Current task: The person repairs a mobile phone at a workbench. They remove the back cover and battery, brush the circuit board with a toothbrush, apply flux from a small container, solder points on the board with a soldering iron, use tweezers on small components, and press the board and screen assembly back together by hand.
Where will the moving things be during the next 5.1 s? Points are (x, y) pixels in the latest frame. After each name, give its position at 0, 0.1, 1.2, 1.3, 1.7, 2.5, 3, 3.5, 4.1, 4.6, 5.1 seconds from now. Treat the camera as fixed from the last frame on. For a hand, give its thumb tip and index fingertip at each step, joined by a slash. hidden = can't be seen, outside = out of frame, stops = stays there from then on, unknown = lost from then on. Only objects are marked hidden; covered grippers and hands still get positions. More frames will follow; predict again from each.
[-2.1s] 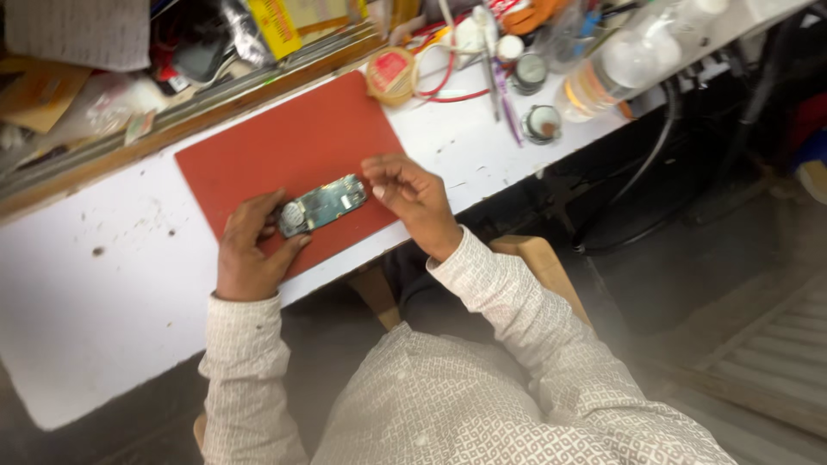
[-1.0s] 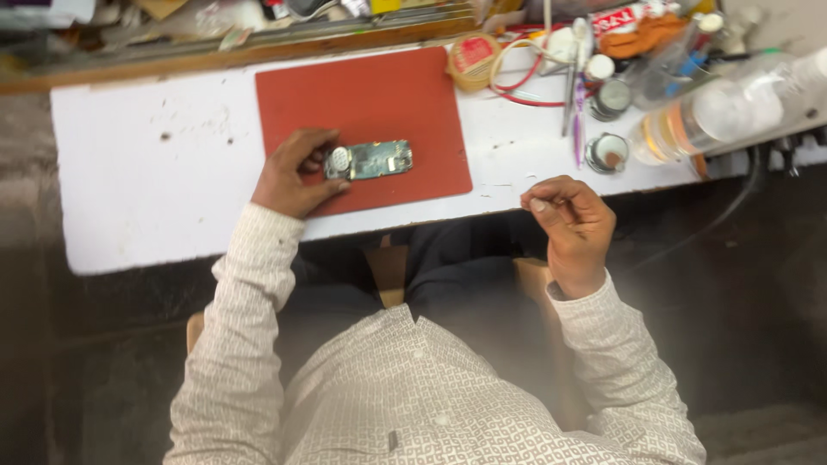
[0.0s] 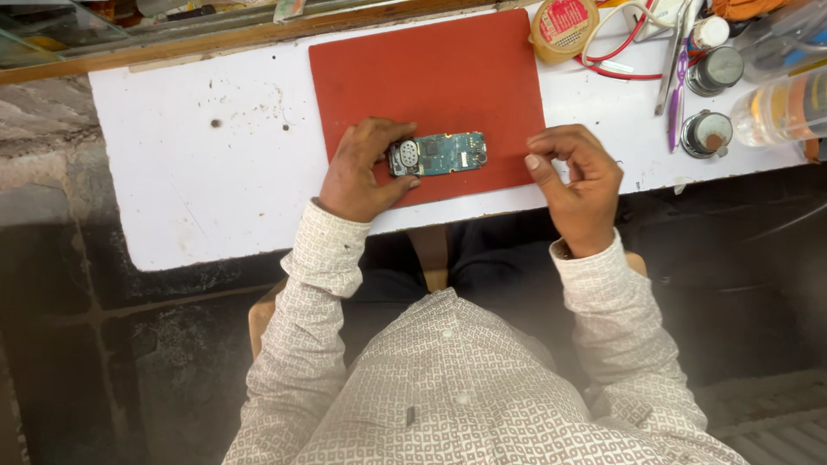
green phone circuit board: (441, 154) (442, 154) (443, 153) (442, 153) (446, 151) (444, 157) (447, 115) (442, 114) (438, 115) (438, 116) (443, 111)
purple and white toothbrush: (677, 97) (677, 97) (618, 167) (502, 189) (451, 177) (583, 64) (596, 86) stops
black plastic speaker housing: (402, 158) (402, 158) (403, 160) (403, 160) (404, 158) (405, 151) (431, 87) (427, 91) (421, 93) (420, 95) (438, 83)
small round phone speaker: (408, 154) (410, 154) (412, 155) (412, 155) (412, 153) (415, 149) (439, 93) (432, 101) (423, 104) (422, 106) (444, 88)
left hand: (417, 186)/(411, 126) (415, 188)/(410, 130) (419, 187)/(413, 136) (420, 187)/(414, 138) (421, 186)/(415, 137) (420, 178)/(413, 112) (417, 112)/(416, 88) (418, 107)/(421, 99) (422, 103)/(414, 109) (422, 103)/(414, 107) (424, 106)/(421, 96)
right hand: (534, 156)/(539, 147) (537, 155)/(543, 146) (609, 184)/(613, 159) (520, 237)/(516, 202) (469, 239)/(462, 197) (557, 118)/(580, 83) (431, 123)/(440, 90) (429, 123)/(447, 101) (433, 128)/(445, 105) (433, 131)/(443, 108) (440, 115)/(456, 78)

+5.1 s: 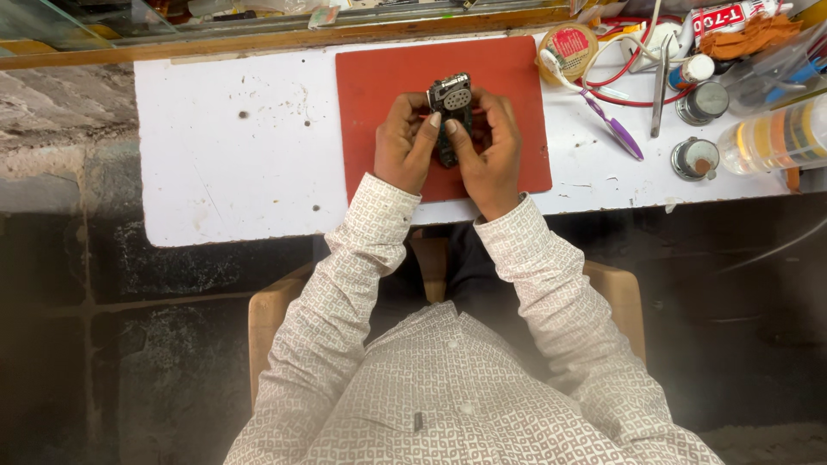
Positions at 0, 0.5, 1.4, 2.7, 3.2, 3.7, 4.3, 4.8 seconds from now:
green phone circuit board: (454, 119) (458, 109) (464, 104) (451, 113) (451, 126) (480, 122) (480, 124) (475, 114)
black plastic speaker housing: (451, 93) (461, 89) (460, 90) (450, 100) (453, 120) (497, 108) (488, 117) (478, 107)
left hand: (437, 112)/(435, 104) (453, 124)/(444, 107) (462, 136)/(447, 102) (467, 142)/(442, 74) (464, 147)/(424, 73) (453, 130)/(450, 121) (454, 132)/(465, 108) (457, 127)/(459, 107)
right hand: (451, 121)/(468, 89) (467, 109)/(479, 71) (464, 112)/(473, 93) (469, 123)/(469, 96) (463, 146)/(474, 109) (503, 121)/(504, 90) (489, 130)/(490, 100) (459, 146)/(493, 82)

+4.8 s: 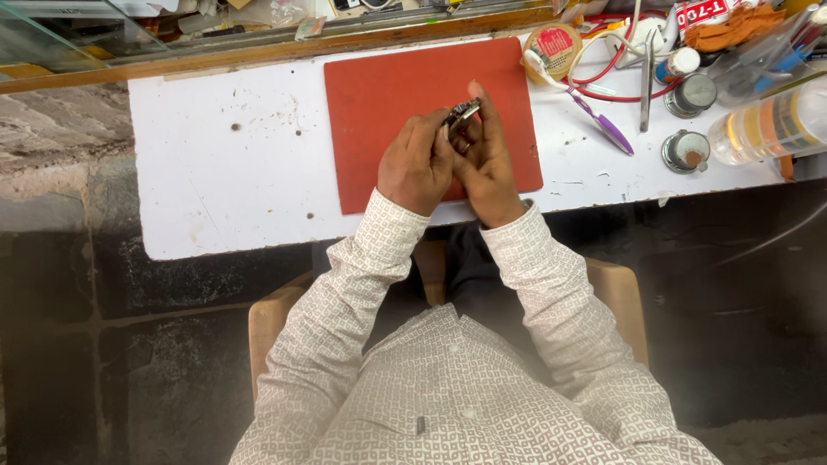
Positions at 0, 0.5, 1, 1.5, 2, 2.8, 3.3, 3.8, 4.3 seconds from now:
green phone circuit board: (463, 116) (449, 142) (451, 156) (451, 167) (462, 166) (481, 155) (478, 157) (452, 139) (453, 135)
black plastic speaker housing: (465, 110) hidden hidden hidden hidden (461, 162) (460, 164) (434, 144) (431, 146)
left hand: (445, 130)/(446, 110) (431, 129)/(444, 120) (435, 166)/(450, 139) (455, 181)/(449, 156) (448, 171)/(452, 149) (462, 193)/(444, 150) (467, 191)/(451, 143) (438, 170)/(430, 125) (441, 172)/(435, 122)
right hand: (448, 149)/(479, 84) (447, 167)/(463, 86) (463, 163)/(467, 124) (462, 152)/(464, 155) (470, 149)/(469, 156) (487, 156)/(494, 156) (484, 143)/(498, 158) (463, 167)/(464, 149) (449, 156)/(447, 146)

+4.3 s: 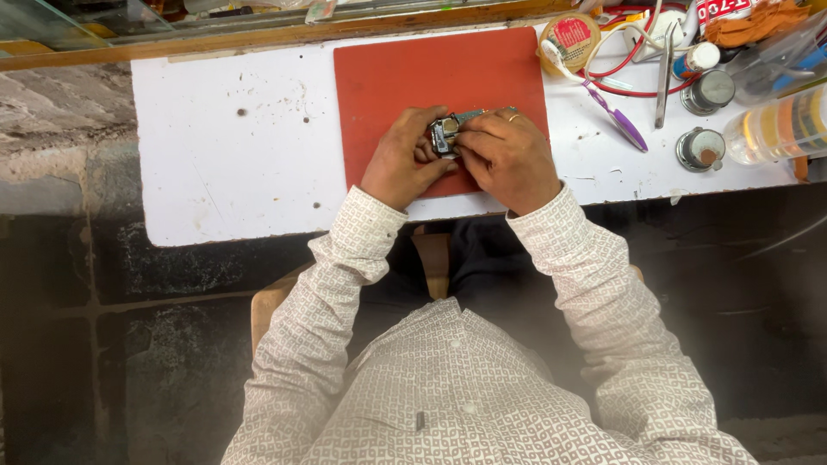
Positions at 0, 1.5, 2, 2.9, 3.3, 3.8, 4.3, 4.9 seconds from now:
left hand: (450, 164)/(446, 113) (451, 158)/(443, 115) (455, 159)/(441, 121) (448, 158)/(442, 115) (445, 155)/(436, 107) (449, 160)/(444, 115) (460, 163)/(451, 117) (452, 147)/(449, 117)
right hand: (460, 147)/(459, 138) (455, 138)/(458, 128) (459, 165)/(454, 96) (462, 164)/(453, 97) (463, 151)/(458, 107) (463, 150)/(457, 124) (466, 138)/(469, 122) (479, 162)/(478, 110)

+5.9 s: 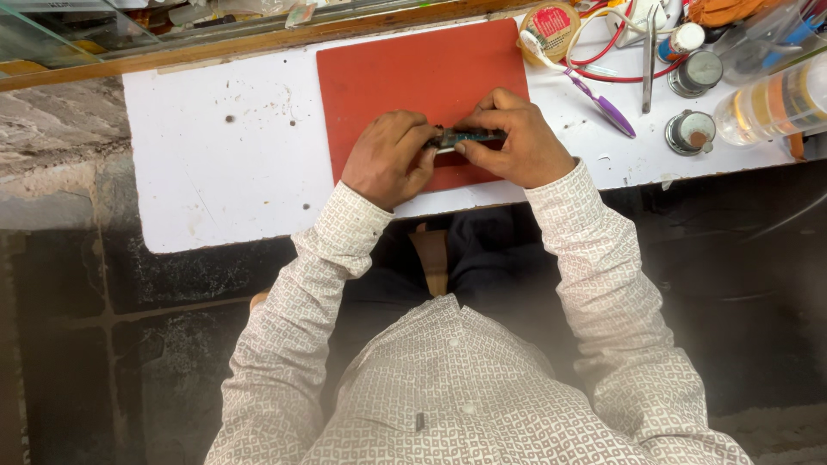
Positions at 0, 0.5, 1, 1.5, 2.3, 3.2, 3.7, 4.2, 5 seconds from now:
green phone circuit board: (465, 137) (453, 136) (462, 150) (472, 147) (467, 115) (451, 107) (432, 114) stops
purple and white toothbrush: (584, 87) (584, 87) (584, 87) (584, 87) (584, 87) (584, 87) (584, 87) (582, 85) (484, 194)
black plastic speaker housing: (434, 137) (421, 122) (408, 109) (271, 94) (257, 107) stops
small round phone speaker: hidden hidden (413, 119) (413, 141) hidden (422, 156) hidden hidden (435, 166)
left hand: (431, 151)/(430, 134) (411, 119)/(409, 110) (400, 107)/(396, 98) (259, 78)/(254, 64) (413, 140)/(417, 120) (421, 159)/(417, 151) (434, 182)/(436, 149) stops
right hand: (461, 150)/(460, 126) (448, 145)/(449, 129) (463, 174)/(459, 134) (475, 174)/(469, 122) (484, 114)/(491, 85) (447, 86)/(450, 46) (429, 95)/(423, 65) (581, 99)/(598, 79) (496, 228)/(493, 198)

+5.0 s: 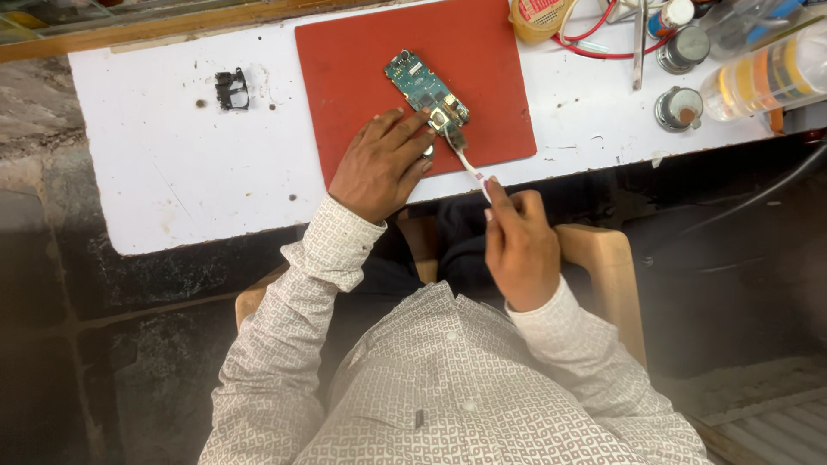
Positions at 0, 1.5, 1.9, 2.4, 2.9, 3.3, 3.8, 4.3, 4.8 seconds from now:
purple and white toothbrush: (479, 177) (466, 168) (475, 191) (522, 174) (507, 153) (504, 155) (478, 160) (467, 173) (529, 146)
right hand: (492, 212)/(489, 181) (485, 215)/(488, 177) (490, 219)/(491, 182) (536, 214)/(534, 181) (520, 193)/(510, 149) (525, 192)/(514, 152) (508, 198)/(496, 160) (501, 199)/(490, 173) (530, 193)/(530, 158)

